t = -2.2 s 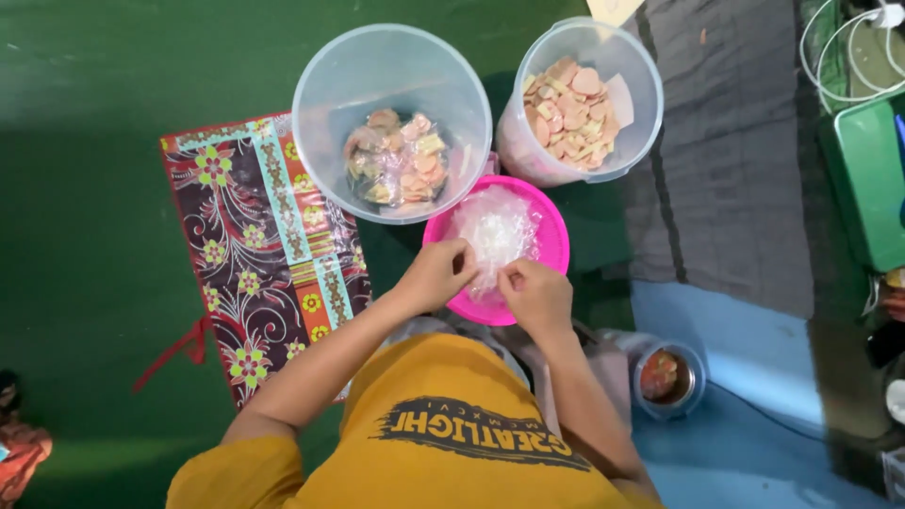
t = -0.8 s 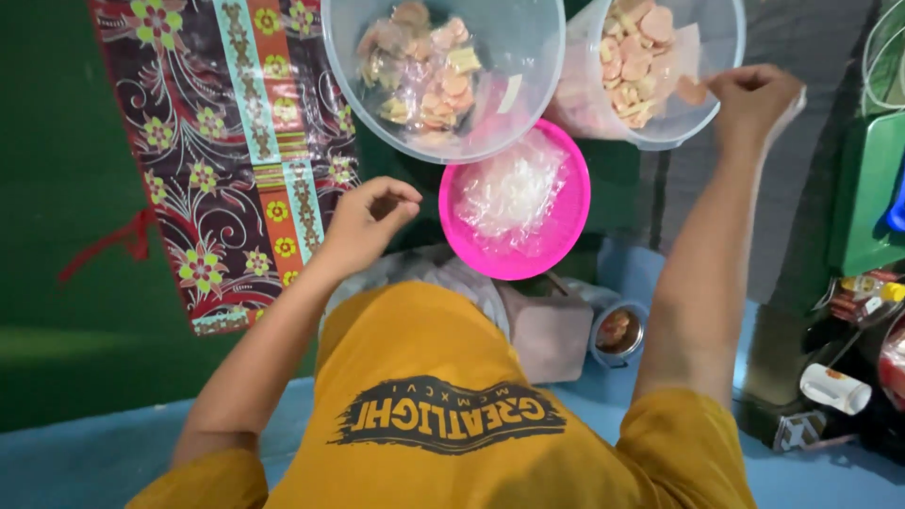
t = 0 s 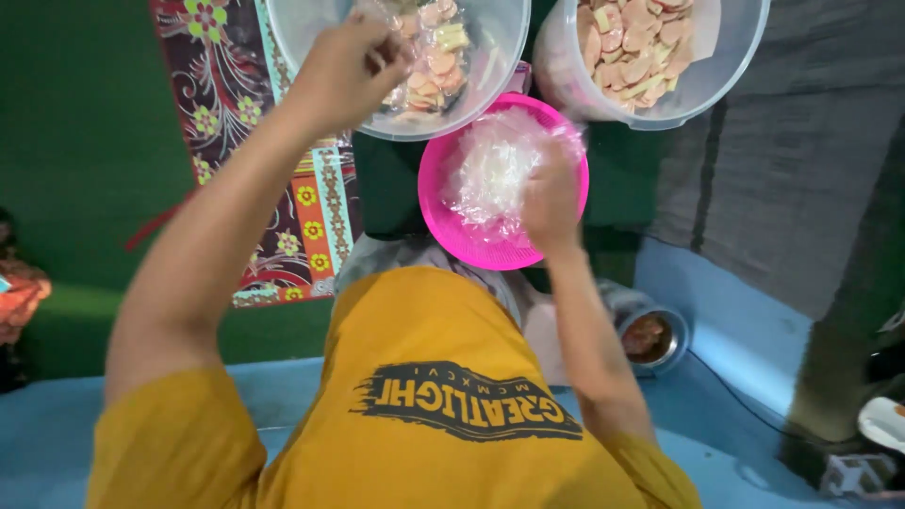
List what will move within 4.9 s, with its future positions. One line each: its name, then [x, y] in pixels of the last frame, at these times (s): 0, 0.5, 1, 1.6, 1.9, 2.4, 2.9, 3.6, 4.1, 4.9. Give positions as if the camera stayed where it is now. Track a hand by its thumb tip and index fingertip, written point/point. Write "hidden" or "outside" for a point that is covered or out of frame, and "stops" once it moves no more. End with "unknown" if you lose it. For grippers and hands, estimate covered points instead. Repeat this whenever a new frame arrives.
small clear plastic bag of sausage slices: hidden hidden [448, 35] [460, 214] [430, 210] [428, 214] [491, 225] [681, 51] [692, 48] [694, 50]
left hand: [406, 67]/[406, 72] [428, 31]/[430, 20] [420, 22]/[428, 30] [455, 202]/[451, 210] [433, 223]/[425, 228] [416, 211]/[411, 209] [467, 224]/[464, 212] [370, 220]/[363, 221] [345, 217]/[338, 221] [388, 250]/[384, 253]
right hand: [546, 182]/[556, 144] [493, 235]/[515, 210] [487, 238]/[490, 225] [455, 215]/[468, 204] [434, 216]/[437, 222] [437, 218]/[444, 226] [505, 215]/[501, 213] [707, 48]/[706, 45] [731, 45]/[717, 34] [719, 31]/[723, 41]

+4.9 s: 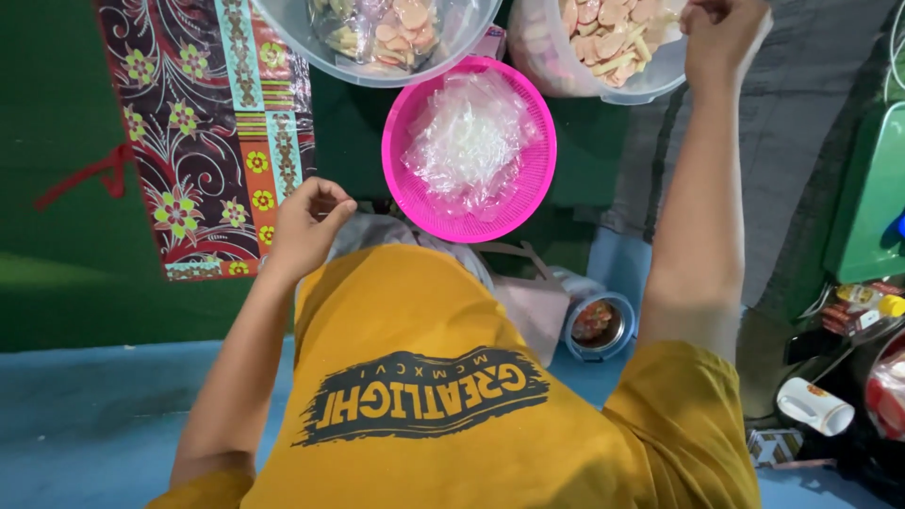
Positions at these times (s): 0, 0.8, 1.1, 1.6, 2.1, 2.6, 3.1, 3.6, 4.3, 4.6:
small clear plastic bag of sausage slices: [669, 20] [665, 26] [661, 24] [655, 36] [471, 120] hidden hidden hidden hidden hidden
small clear plastic bag of sausage slices: hidden hidden hidden hidden hidden [418, 10] outside [425, 149] [422, 195] [452, 191]
left hand: [350, 199]/[346, 202] [291, 159]/[284, 161] [300, 169]/[293, 170] [337, 187]/[332, 190] [342, 53]/[334, 44] [414, 33]/outside outside [420, 124]/[400, 123] [422, 194]/[412, 198] [438, 179]/[434, 180]
right hand: [693, 3]/[697, 11] [677, 30]/[683, 31] [683, 28]/[689, 44] [683, 20]/[684, 25] [456, 150]/[451, 118] [477, 185]/[488, 168] [471, 176]/[488, 155] [440, 117]/[441, 115] [417, 188]/[424, 182] [461, 190]/[464, 197]

